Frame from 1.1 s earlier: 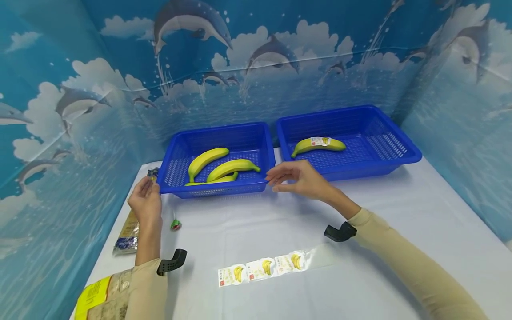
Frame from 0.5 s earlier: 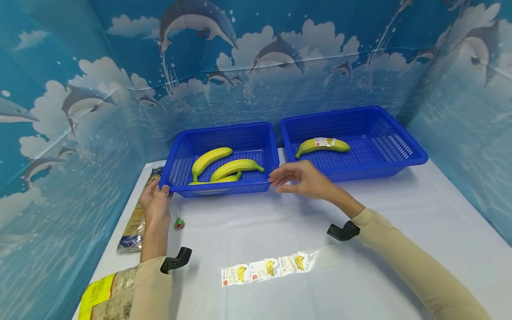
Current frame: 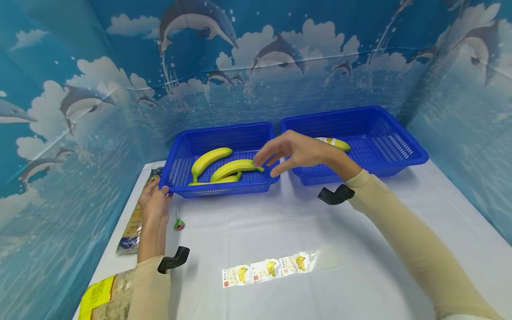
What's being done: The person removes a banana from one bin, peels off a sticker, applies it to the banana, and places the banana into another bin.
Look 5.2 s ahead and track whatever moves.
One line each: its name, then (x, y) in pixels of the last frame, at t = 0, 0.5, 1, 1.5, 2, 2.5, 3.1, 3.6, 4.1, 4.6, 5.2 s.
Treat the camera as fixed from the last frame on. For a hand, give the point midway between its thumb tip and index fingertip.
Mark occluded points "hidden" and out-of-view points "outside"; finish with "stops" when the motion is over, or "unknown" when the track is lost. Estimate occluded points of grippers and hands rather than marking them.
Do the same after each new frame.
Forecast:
yellow banana: (209, 158) (209, 158) (209, 158) (209, 158) (209, 158) (208, 161) (207, 164) (207, 163) (214, 155) (222, 141) (250, 139)
right hand: (271, 168) (248, 139) (238, 138) (238, 146) (238, 152) (238, 154) (235, 156) (233, 157) (238, 145) (252, 132) (288, 133)

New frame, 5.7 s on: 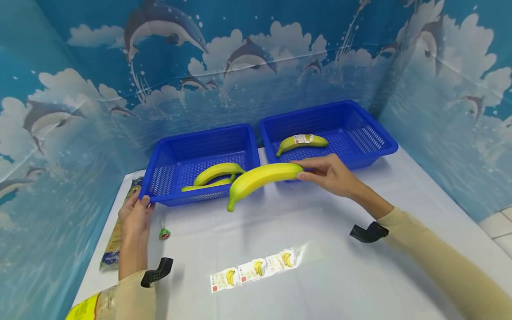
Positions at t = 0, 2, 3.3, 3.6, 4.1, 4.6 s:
yellow banana: (262, 175) (276, 215) stops
clear sticker backing strip: (267, 265) (267, 265) (268, 268) (268, 269) (270, 275) (273, 267)
right hand: (302, 169) (313, 219) (314, 216) (314, 215) (317, 209) (302, 231)

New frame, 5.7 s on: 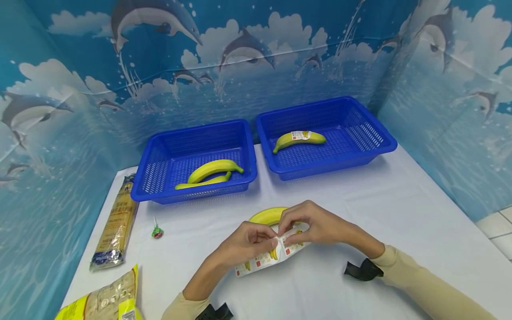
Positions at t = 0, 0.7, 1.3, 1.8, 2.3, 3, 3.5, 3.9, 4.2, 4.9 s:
clear sticker backing strip: (280, 250) (280, 251) (282, 259) stops
white sticker with banana picture: (291, 244) (291, 245) (297, 250) (294, 243) (294, 240) (288, 237) (274, 217) stops
left hand: (286, 243) (287, 245) (289, 253) (289, 258) (287, 246) (282, 235) (270, 220) (271, 219) (270, 220) (274, 218)
right hand: (290, 242) (294, 244) (296, 240) (297, 232) (295, 230) (292, 229) (295, 214) (293, 206) stops

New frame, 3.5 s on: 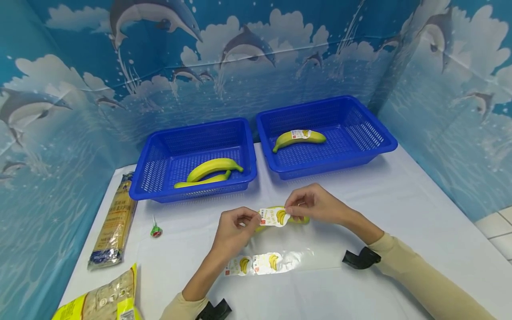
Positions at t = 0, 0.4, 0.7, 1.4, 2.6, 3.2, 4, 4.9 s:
yellow banana: (273, 215) (273, 215) (273, 215) (274, 215) (274, 215) (277, 212) (308, 200) (316, 162)
white sticker with banana picture: (274, 216) (275, 212) (275, 212) (276, 212) (276, 214) (280, 210) (311, 197) (321, 160)
left hand: (270, 220) (271, 218) (270, 219) (274, 218) (274, 217) (277, 215) (281, 179) (283, 168)
right hand: (295, 213) (293, 206) (293, 205) (292, 206) (288, 214) (295, 206) (327, 190) (335, 152)

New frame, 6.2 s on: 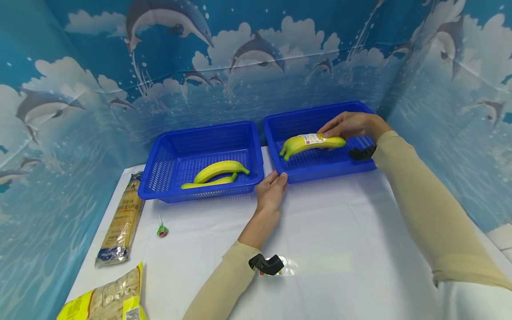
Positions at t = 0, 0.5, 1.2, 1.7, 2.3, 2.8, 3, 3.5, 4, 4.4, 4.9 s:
yellow banana: (310, 141) (311, 147) (306, 148) stops
white sticker with banana picture: (314, 139) (314, 146) stops
left hand: (291, 172) (291, 172) (290, 172) (290, 172) (297, 180) (303, 194) (290, 192) (242, 176) (167, 167) (138, 178) (146, 186)
right hand: (328, 136) (327, 144) (324, 144) (324, 141) (324, 133) (316, 139) (308, 147) (284, 167) (275, 177) (273, 179) (272, 180)

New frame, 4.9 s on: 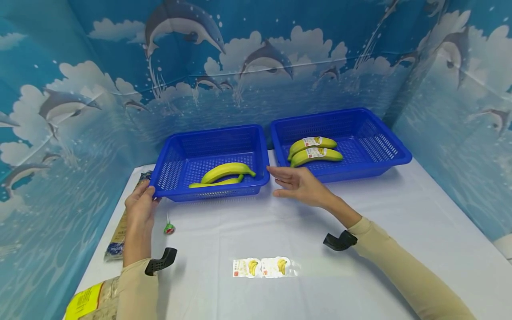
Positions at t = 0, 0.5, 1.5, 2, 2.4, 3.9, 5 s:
yellow banana: (227, 169) (227, 169) (227, 169) (227, 169) (225, 159) (222, 165) (227, 143)
right hand: (279, 182) (278, 180) (241, 138) (233, 151) (234, 157) (243, 162) (247, 136)

